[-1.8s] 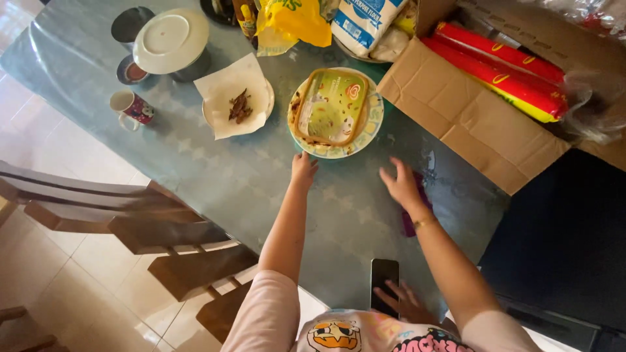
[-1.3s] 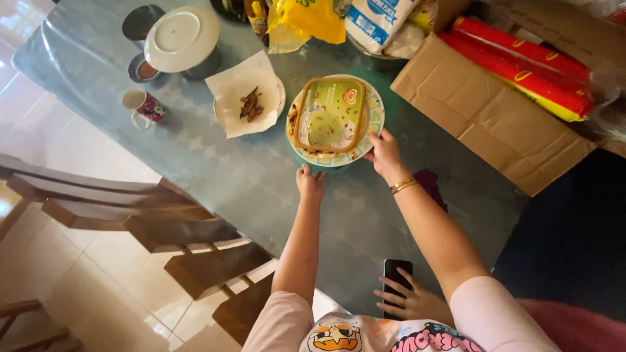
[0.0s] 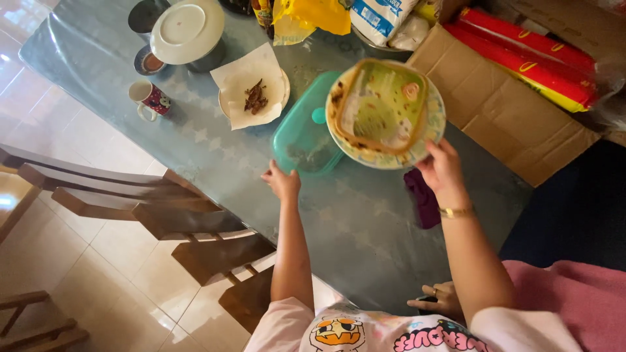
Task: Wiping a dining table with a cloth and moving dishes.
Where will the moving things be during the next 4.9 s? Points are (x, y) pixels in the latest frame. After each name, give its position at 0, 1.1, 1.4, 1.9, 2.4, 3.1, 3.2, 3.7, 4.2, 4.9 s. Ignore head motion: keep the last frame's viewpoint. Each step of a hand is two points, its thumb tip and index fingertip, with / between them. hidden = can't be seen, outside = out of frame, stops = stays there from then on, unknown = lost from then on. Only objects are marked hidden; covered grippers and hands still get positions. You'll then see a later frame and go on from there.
patterned plate with green ice cream lid: (385, 113) (421, 180) (412, 181) (410, 181) (396, 168) (386, 168) (380, 165) (369, 156) (380, 161) (400, 178)
teal lidded food container: (311, 127) (327, 123) stops
dish with paper napkin and fried food: (253, 94) (253, 94) (253, 94) (253, 94) (253, 94) (256, 91) (256, 91) (242, 78) stops
left hand: (291, 169)/(270, 158) (332, 124)/(331, 109) (337, 121)/(335, 104) (332, 125)/(305, 103) (274, 169)/(260, 178) (267, 114)/(273, 117) (263, 112)/(269, 113) (244, 104)/(249, 104) (243, 100)/(255, 105) (294, 158)/(299, 166)
right hand: (429, 139)/(425, 130) (471, 202)/(460, 189) (464, 200)/(455, 189) (462, 200)/(448, 191) (448, 189)/(438, 179) (437, 185)/(427, 173) (432, 180)/(421, 170) (422, 171)/(411, 162) (432, 178)/(422, 169) (449, 202)/(441, 191)

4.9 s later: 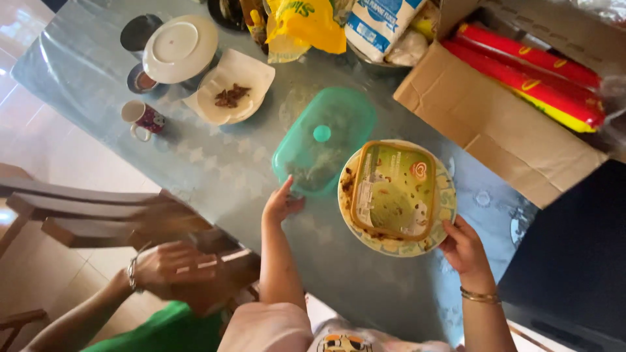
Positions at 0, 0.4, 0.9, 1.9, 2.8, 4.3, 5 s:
patterned plate with green ice cream lid: (397, 198) (388, 193) (363, 144) (122, 135) (95, 117) (172, 41) (194, 55)
teal lidded food container: (323, 140) (323, 140) (323, 140) (320, 143) (292, 121) stops
left hand: (289, 176)/(295, 182) (266, 171)/(256, 182) (301, 143)/(298, 139) (50, 192)/(83, 166) (13, 172)/(50, 149) (130, 47)/(131, 50) (158, 55)/(157, 51)
right hand: (448, 220)/(440, 208) (439, 223)/(430, 210) (408, 197)/(406, 182) (321, 170)/(348, 148) (319, 132)/(344, 125) (186, 50)/(197, 41) (199, 64)/(213, 59)

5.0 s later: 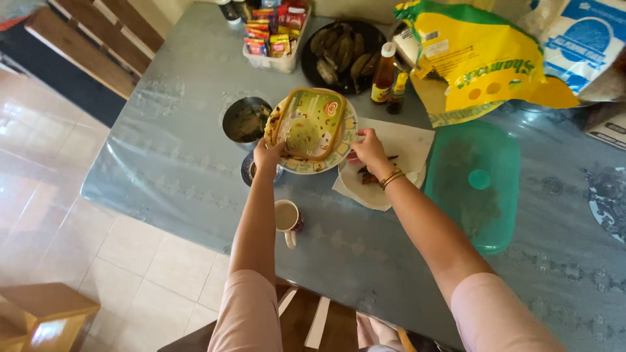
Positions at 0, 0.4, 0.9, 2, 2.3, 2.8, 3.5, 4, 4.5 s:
purple cloth: outside outside outside (578, 168) (536, 191) (494, 290) (400, 255) (369, 233) (334, 258)
red patterned mug: (287, 218) (287, 218) (287, 218) (287, 218) (287, 218) (287, 218) (287, 218) (291, 217) (263, 218)
left hand: (284, 140)/(275, 135) (282, 128)/(256, 121) (505, 219)/(518, 196) (532, 299)/(510, 272) (512, 290)/(488, 270) (508, 277)/(499, 264) (307, 221)/(294, 219) (294, 220)/(299, 223) (255, 238)/(258, 235)
right hand: (349, 142)/(357, 133) (423, 181)/(424, 173) (617, 310)/(614, 293) (568, 182)/(586, 163) (534, 215)/(528, 197) (476, 336)/(473, 293) (396, 283)/(393, 252) (352, 257)/(360, 225) (314, 291)/(318, 251)

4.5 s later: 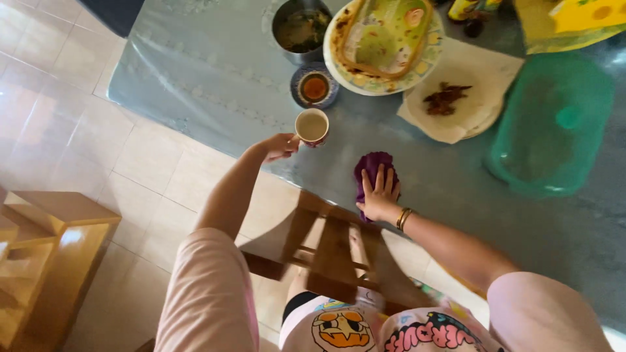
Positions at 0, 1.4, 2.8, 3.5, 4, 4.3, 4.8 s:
purple cloth: (375, 178) (219, 77) outside (164, 66) (233, 183) (157, 216) outside
red patterned mug: (312, 128) (111, 53) outside outside (155, 82) (150, 143) (186, 309)
left hand: (299, 150)/(302, 148) (125, 82)/(134, 92) outside (130, 19)/(139, 30) (166, 93)/(167, 101) (165, 140)/(171, 147) (211, 275)/(206, 270)
right hand: (355, 206)/(363, 168) (212, 102)/(234, 78) (114, 7)/outside (180, 100)/(179, 87) (254, 183)/(267, 181) (185, 229)/(198, 215) outside

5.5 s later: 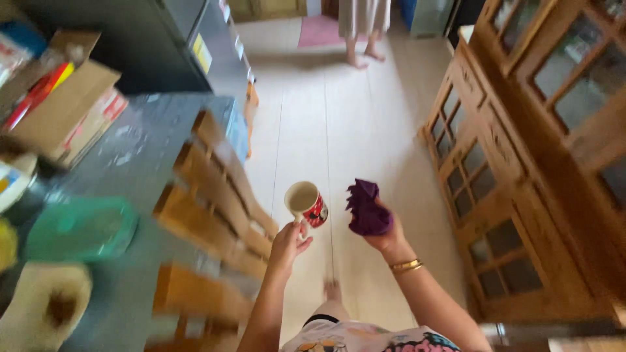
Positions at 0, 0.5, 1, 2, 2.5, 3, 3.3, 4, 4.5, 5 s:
purple cloth: (367, 207) (342, 54) outside outside outside outside outside outside outside outside
red patterned mug: (306, 203) (296, 67) (273, 7) outside outside outside outside outside outside outside
left hand: (296, 223)/(303, 231) (290, 102)/(297, 111) (274, 48)/(278, 53) outside outside outside outside outside outside outside
right hand: (376, 198)/(359, 193) (357, 75)/(344, 74) (314, 10)/(304, 12) outside outside outside outside outside outside outside

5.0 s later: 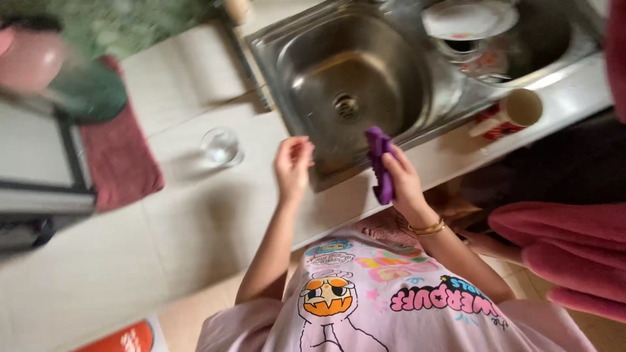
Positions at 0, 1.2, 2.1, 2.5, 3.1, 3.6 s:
purple cloth: (379, 164) (401, 53) outside stops
left hand: (307, 145)/(305, 141) (296, 156)/(300, 154) (347, 118)/(350, 119) (371, 90)/(383, 92) (349, 89)/(359, 86) (377, 35)/(366, 35)
right hand: (385, 156)/(382, 142) (414, 53)/(409, 48) (510, 38)/(512, 30) (429, 29)/(419, 38) (341, 101)/(340, 109) outside/(409, 23)

